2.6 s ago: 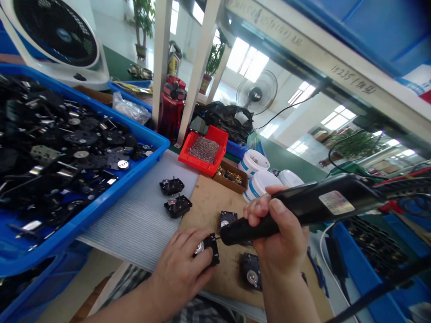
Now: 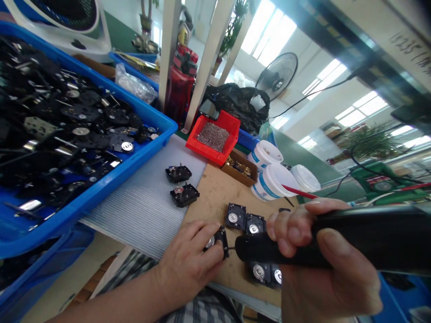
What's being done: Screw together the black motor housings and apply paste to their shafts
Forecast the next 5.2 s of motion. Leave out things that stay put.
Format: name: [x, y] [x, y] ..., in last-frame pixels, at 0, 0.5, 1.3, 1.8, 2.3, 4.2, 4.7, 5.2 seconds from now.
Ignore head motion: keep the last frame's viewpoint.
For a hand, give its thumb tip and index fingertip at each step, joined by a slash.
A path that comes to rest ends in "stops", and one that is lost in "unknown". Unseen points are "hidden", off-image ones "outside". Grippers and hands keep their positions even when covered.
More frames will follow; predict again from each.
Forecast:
black electric screwdriver: [343, 240] [343, 250] outside outside outside [349, 212] [302, 201] [289, 191]
black motor housing: [218, 243] [218, 243] [219, 241] hidden hidden [207, 188] stops
black motor housing: [235, 216] [235, 216] [235, 216] [241, 214] [230, 199] [216, 237] stops
left hand: [218, 256]/[220, 250] [220, 254]/[221, 250] [216, 250]/[228, 243] [242, 211]/[239, 182] [232, 213]/[239, 179] [225, 249]/[226, 217] [224, 248]/[222, 225] [222, 245]/[224, 221]
right hand: [335, 235]/[322, 215] [299, 235]/[308, 229] [401, 257]/[377, 232] outside outside [270, 206]/[282, 185] [222, 213]/[241, 199] [222, 208]/[236, 191]

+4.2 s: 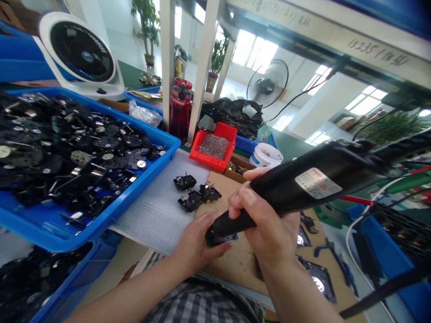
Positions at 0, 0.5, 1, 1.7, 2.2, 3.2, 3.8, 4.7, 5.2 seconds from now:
black electric screwdriver: [290, 188] [262, 186] [256, 180] [311, 180] [296, 180] [325, 193] [313, 202] outside hidden
black motor housing: [222, 235] [221, 237] [221, 236] [225, 230] [227, 229] [226, 230] [226, 231] [222, 201] [224, 192]
left hand: [229, 244]/[228, 215] [229, 244]/[225, 223] [227, 241]/[227, 219] [229, 239]/[228, 235] [229, 238]/[230, 235] [228, 239]/[229, 236] [228, 239]/[230, 236] [224, 213]/[235, 190] [268, 221]/[261, 194]
right hand: [240, 192]/[249, 176] [209, 201]/[222, 190] [210, 198]/[221, 186] [278, 176]/[280, 169] [252, 185]/[263, 179] [293, 190]/[290, 182] [271, 201]/[283, 196] outside unknown

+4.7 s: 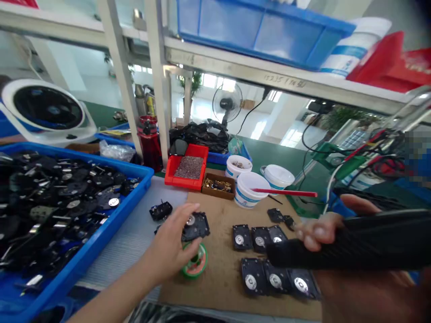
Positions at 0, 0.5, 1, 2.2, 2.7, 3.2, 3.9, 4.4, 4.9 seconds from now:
black electric screwdriver: [357, 244] outside outside [199, 210] [189, 210] [192, 211] [245, 199] [241, 198] [230, 197]
black motor housing: [195, 225] [202, 213] stops
black motor housing: [242, 237] [240, 234] [211, 222] [202, 259] [201, 262] [202, 258] [205, 253] stops
left hand: [196, 237]/[202, 212] [244, 233]/[235, 208] [219, 239]/[219, 205] [205, 266]/[202, 240] [204, 264]/[202, 247] unknown
right hand: [399, 247]/[324, 197] outside outside/[414, 278] [168, 218]/[178, 204] [149, 239]/[161, 228] [153, 239]/[163, 223] [224, 197]/[227, 189] [221, 197]/[225, 190] [204, 207]/[210, 200]

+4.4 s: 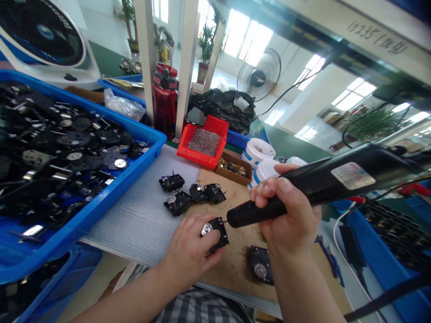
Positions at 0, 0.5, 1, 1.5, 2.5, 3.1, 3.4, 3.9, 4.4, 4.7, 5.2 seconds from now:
black electric screwdriver: [313, 186] [298, 183] [292, 188] [336, 202] [321, 212] outside outside outside outside [348, 220] [277, 190]
black motor housing: [214, 233] [215, 234] [214, 235] [215, 234] [215, 236] [224, 209] stops
black motor housing: hidden hidden hidden hidden hidden hidden [390, 305] [376, 293] [270, 253] [234, 250] [208, 249]
left hand: [219, 243]/[217, 240] [220, 243]/[217, 240] [219, 243]/[217, 239] [220, 244]/[217, 240] [220, 244]/[219, 239] [223, 215]/[242, 201] [266, 249]/[264, 209] [260, 263]/[269, 220] [203, 242]/[218, 208] [215, 251]/[216, 216] [215, 250]/[218, 223]
right hand: [277, 180]/[279, 171] [248, 188]/[259, 181] [252, 189]/[260, 178] [290, 197]/[288, 185] [251, 214]/[265, 204] outside outside outside [418, 270]/[412, 248] [289, 216]/[297, 195] [215, 196]/[230, 177]

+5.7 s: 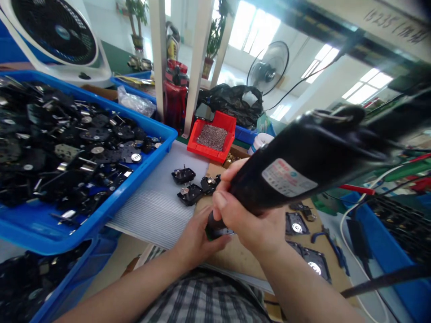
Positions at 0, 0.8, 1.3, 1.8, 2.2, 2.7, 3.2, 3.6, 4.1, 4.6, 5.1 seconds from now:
black electric screwdriver: [279, 175] [342, 175] [326, 170] [327, 170] [332, 171] [314, 166] [307, 170] [355, 182] [345, 188] [342, 190] [342, 191]
right hand: [212, 197]/[227, 186] [267, 180]/[271, 165] [287, 166]/[290, 159] [287, 170]/[289, 161] [290, 169]/[292, 163] [268, 174]/[276, 169] [260, 178]/[270, 173] [299, 181]/[301, 170] [295, 188]/[296, 176] [298, 189]/[301, 178] [297, 190]/[300, 180]

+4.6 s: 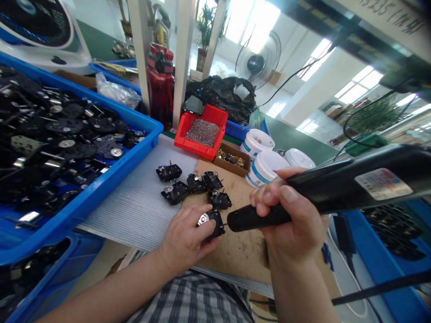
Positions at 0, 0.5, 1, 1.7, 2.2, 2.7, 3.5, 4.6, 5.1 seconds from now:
black electric screwdriver: [327, 191] [327, 192] [318, 204] outside outside outside outside [269, 165] [240, 172]
black motor housing: [211, 224] [211, 224] [212, 225] [213, 211] [234, 206] [232, 195] [232, 195] hidden hidden
black motor housing: hidden hidden hidden [268, 215] [268, 215] [275, 216] [204, 219] hidden hidden
left hand: [216, 233]/[213, 229] [216, 233]/[213, 229] [218, 234]/[215, 229] [215, 220]/[224, 207] [235, 214]/[249, 207] [290, 229]/[273, 198] [198, 231]/[215, 197] unknown
right hand: [280, 189]/[284, 177] [279, 190]/[283, 179] [251, 203]/[268, 194] outside outside outside outside [199, 178]/[217, 160] [167, 204]/[185, 193]

